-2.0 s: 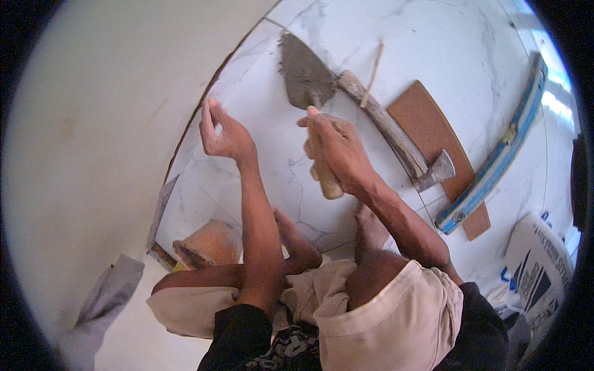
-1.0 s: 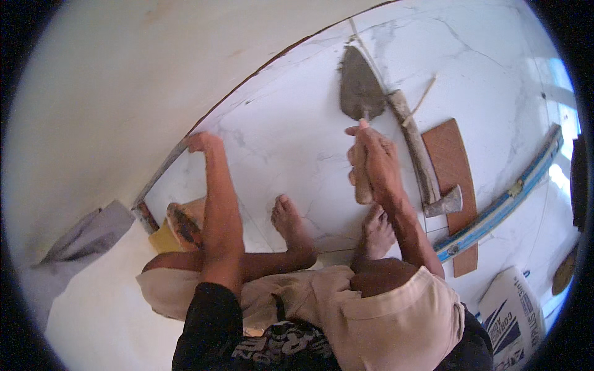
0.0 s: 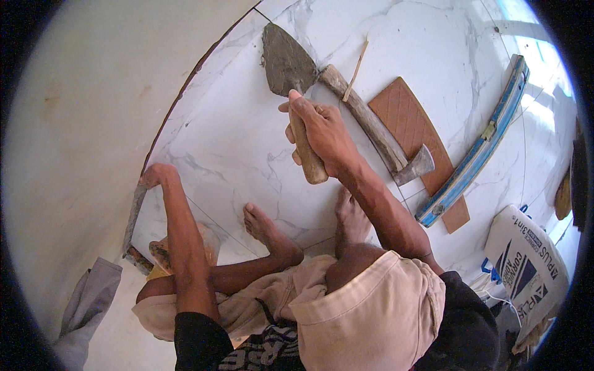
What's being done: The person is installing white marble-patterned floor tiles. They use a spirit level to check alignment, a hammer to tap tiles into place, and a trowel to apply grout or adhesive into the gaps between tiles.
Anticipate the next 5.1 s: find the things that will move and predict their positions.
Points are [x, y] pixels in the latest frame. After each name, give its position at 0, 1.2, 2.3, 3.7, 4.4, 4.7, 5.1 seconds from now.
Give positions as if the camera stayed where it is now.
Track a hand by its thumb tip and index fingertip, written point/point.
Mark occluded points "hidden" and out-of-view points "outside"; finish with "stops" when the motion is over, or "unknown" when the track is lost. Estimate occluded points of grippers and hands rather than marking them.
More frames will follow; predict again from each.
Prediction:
pointed trowel with wooden handle: [294, 82] [300, 81] [296, 84] [298, 83] [303, 83] [303, 81] [311, 81]
left hand: [159, 173]/[146, 173] [166, 167]/[155, 169] [157, 171]/[151, 173] [160, 169]/[149, 169] [164, 166]/[149, 166] [165, 168]/[150, 165] [172, 162]/[166, 162]
right hand: [296, 94]/[283, 116] [301, 94]/[291, 120] [292, 102]/[296, 130] [295, 102]/[292, 124] [303, 99]/[297, 122] [304, 94]/[298, 119] [307, 99]/[312, 125]

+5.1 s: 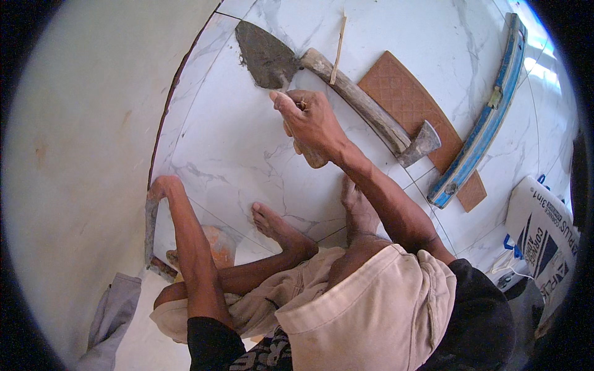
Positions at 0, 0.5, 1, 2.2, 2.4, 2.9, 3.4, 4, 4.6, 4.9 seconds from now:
pointed trowel with wooden handle: [277, 75] [272, 77] [268, 79] stops
short thin wooden stick: hidden hidden [288, 104] [239, 73] [233, 71] [223, 63] [224, 57] stops
left hand: [169, 185]/[164, 185] [166, 190]/[150, 191] [164, 195]/[151, 197] [164, 192]/[156, 200] [174, 156]/[170, 150] [230, 68]/[237, 70] [229, 62]/[229, 63] stops
right hand: [276, 95]/[289, 121] [276, 95]/[280, 115] [271, 101]/[285, 117] [246, 85]/[254, 78] [248, 83]/[248, 82] [283, 102]/[300, 96] [273, 108]/[278, 119] [270, 111]/[278, 119] [272, 109]/[280, 117] [272, 109]/[283, 121]

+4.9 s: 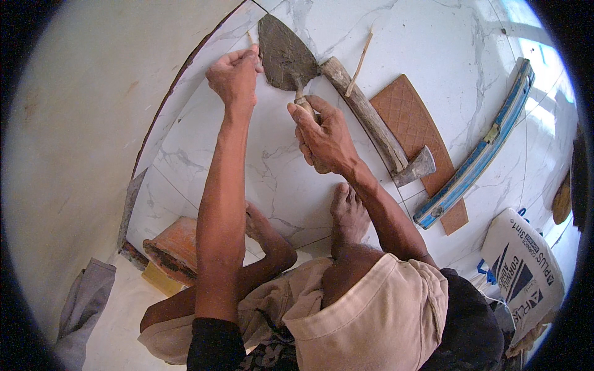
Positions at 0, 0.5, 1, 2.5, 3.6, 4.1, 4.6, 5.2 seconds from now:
left hand: [254, 48]/[251, 53] [250, 53]/[248, 51] [254, 56]/[249, 50] [247, 51]/[248, 45] [246, 50]/[246, 43] [245, 48]/[245, 40] [229, 64]/[221, 64] [158, 162]/[155, 163]

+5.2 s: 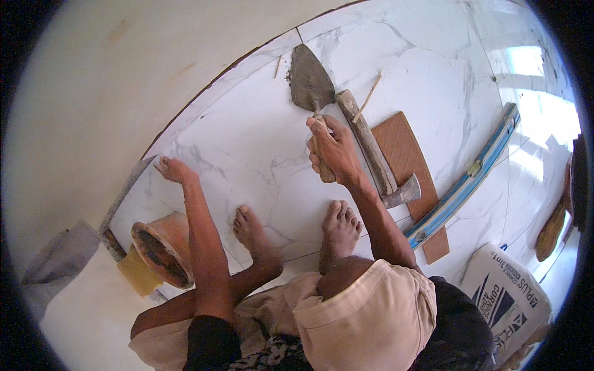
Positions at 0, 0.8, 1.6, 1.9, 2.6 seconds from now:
pointed trowel with wooden handle: [315, 99] [305, 101] [303, 105] [308, 117] [246, 129]
left hand: [159, 160]/[155, 161] [179, 131]/[150, 155] [173, 131]/[149, 156] [173, 129]/[151, 152] [166, 144]/[154, 151]
right hand: [307, 122]/[306, 131] [309, 121]/[305, 126] [300, 129]/[299, 137] [303, 147]/[307, 154] [263, 176]/[257, 163]

